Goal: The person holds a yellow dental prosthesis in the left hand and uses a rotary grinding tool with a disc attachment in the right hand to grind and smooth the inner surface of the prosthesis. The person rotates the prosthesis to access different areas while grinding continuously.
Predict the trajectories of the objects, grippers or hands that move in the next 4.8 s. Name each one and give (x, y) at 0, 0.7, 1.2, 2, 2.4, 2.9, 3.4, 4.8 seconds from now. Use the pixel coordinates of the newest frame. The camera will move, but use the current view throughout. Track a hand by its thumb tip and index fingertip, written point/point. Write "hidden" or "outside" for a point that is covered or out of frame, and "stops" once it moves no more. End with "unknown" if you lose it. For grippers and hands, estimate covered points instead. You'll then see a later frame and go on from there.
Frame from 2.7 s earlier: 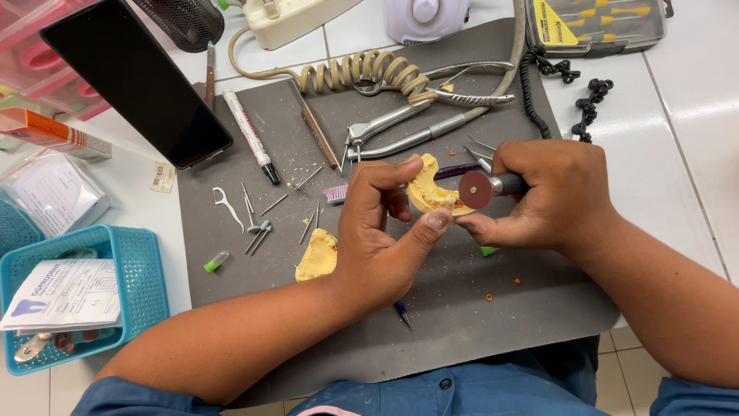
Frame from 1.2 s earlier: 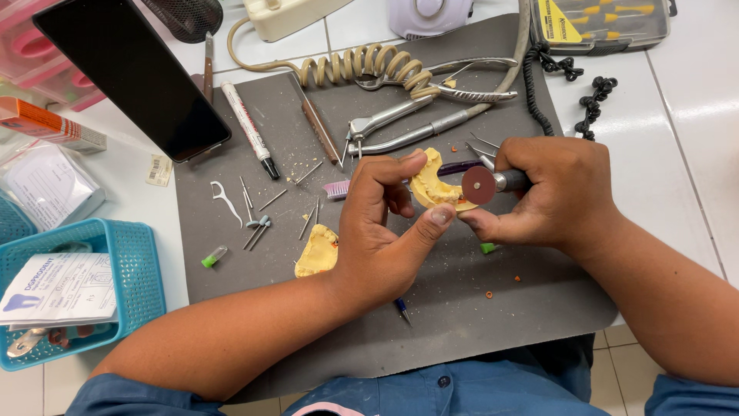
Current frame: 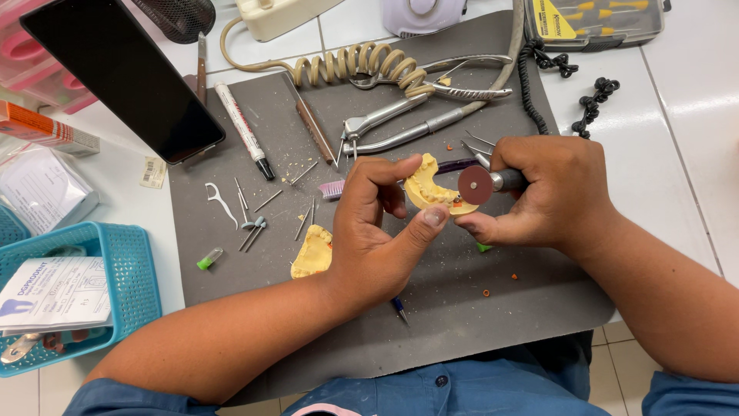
yellow horseshoe-shaped dental model: (430, 192) (430, 191) (430, 192) (429, 190) (430, 190) (428, 187) (430, 177) (446, 186)
rotary grinding handpiece with red disc: (506, 180) (506, 180) (504, 181) (504, 179) (505, 179) (509, 170) (529, 163) (530, 193)
left hand: (442, 215)/(416, 172) (440, 215)/(418, 171) (443, 215)/(420, 172) (442, 212)/(419, 164) (442, 212)/(420, 164) (435, 207)/(412, 162) (431, 194)/(410, 162) (457, 252)/(445, 150)
right hand: (455, 226)/(508, 182) (455, 225)/(507, 183) (455, 223)/(506, 183) (454, 220)/(507, 182) (454, 220)/(505, 183) (456, 214)/(512, 181) (467, 208)/(521, 168) (462, 235)/(529, 191)

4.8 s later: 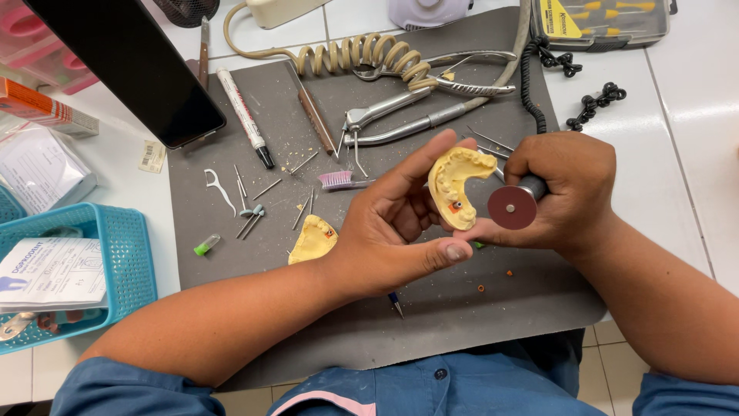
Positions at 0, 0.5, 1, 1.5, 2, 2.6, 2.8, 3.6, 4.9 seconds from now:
yellow horseshoe-shaped dental model: (446, 180) (453, 184) (455, 193) (440, 196) (443, 196) (443, 198) (446, 197) (453, 200) (453, 204)
rotary grinding handpiece with red disc: (529, 191) (532, 203) (537, 210) (531, 200) (517, 197) (512, 193) (514, 190) (514, 196) (512, 197)
left hand: (454, 247)/(446, 145) (444, 228)/(457, 153) (438, 245)/(464, 166) (455, 257)/(434, 168) (455, 251)/(433, 176) (455, 251)/(433, 178) (455, 251)/(438, 175) (457, 253)/(444, 178) (456, 256)/(445, 179)
right hand: (459, 231)/(528, 189) (458, 245)/(526, 203) (460, 250)/(531, 210) (461, 245)/(523, 201) (459, 239)/(518, 196) (461, 236)/(516, 189) (460, 238)/(516, 189) (464, 244)/(518, 193) (465, 249)/(512, 192)

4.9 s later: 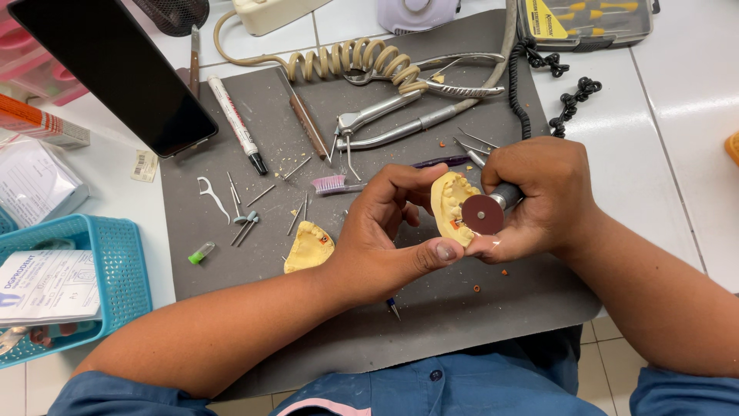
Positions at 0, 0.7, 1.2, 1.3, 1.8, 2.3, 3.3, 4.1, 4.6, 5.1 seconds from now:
yellow horseshoe-shaped dental model: (447, 205) (445, 204) (436, 192) (431, 192) (408, 192) (410, 181) (426, 195) (428, 203) (419, 209) (417, 214)
rotary grinding handpiece with red disc: (505, 196) (503, 196) (509, 191) (512, 192) (517, 196) (516, 213) (536, 229) (533, 223) (504, 188) (497, 194)
left hand: (451, 257)/(438, 180) (451, 254)/(437, 181) (445, 243)/(427, 167) (444, 243)/(420, 167) (442, 231)/(387, 172) (439, 220)/(389, 170) (439, 231)/(417, 166) (438, 238)/(416, 179) (428, 230)/(402, 186) (429, 232)/(403, 189)
right hand: (460, 249)/(505, 191) (459, 249)/(505, 192) (457, 238)/(506, 190) (457, 235)/(507, 191) (457, 226)/(496, 195) (454, 218)/(457, 181) (468, 221)/(472, 195) (468, 229)/(475, 194) (458, 241)/(505, 198) (456, 248)/(505, 206)

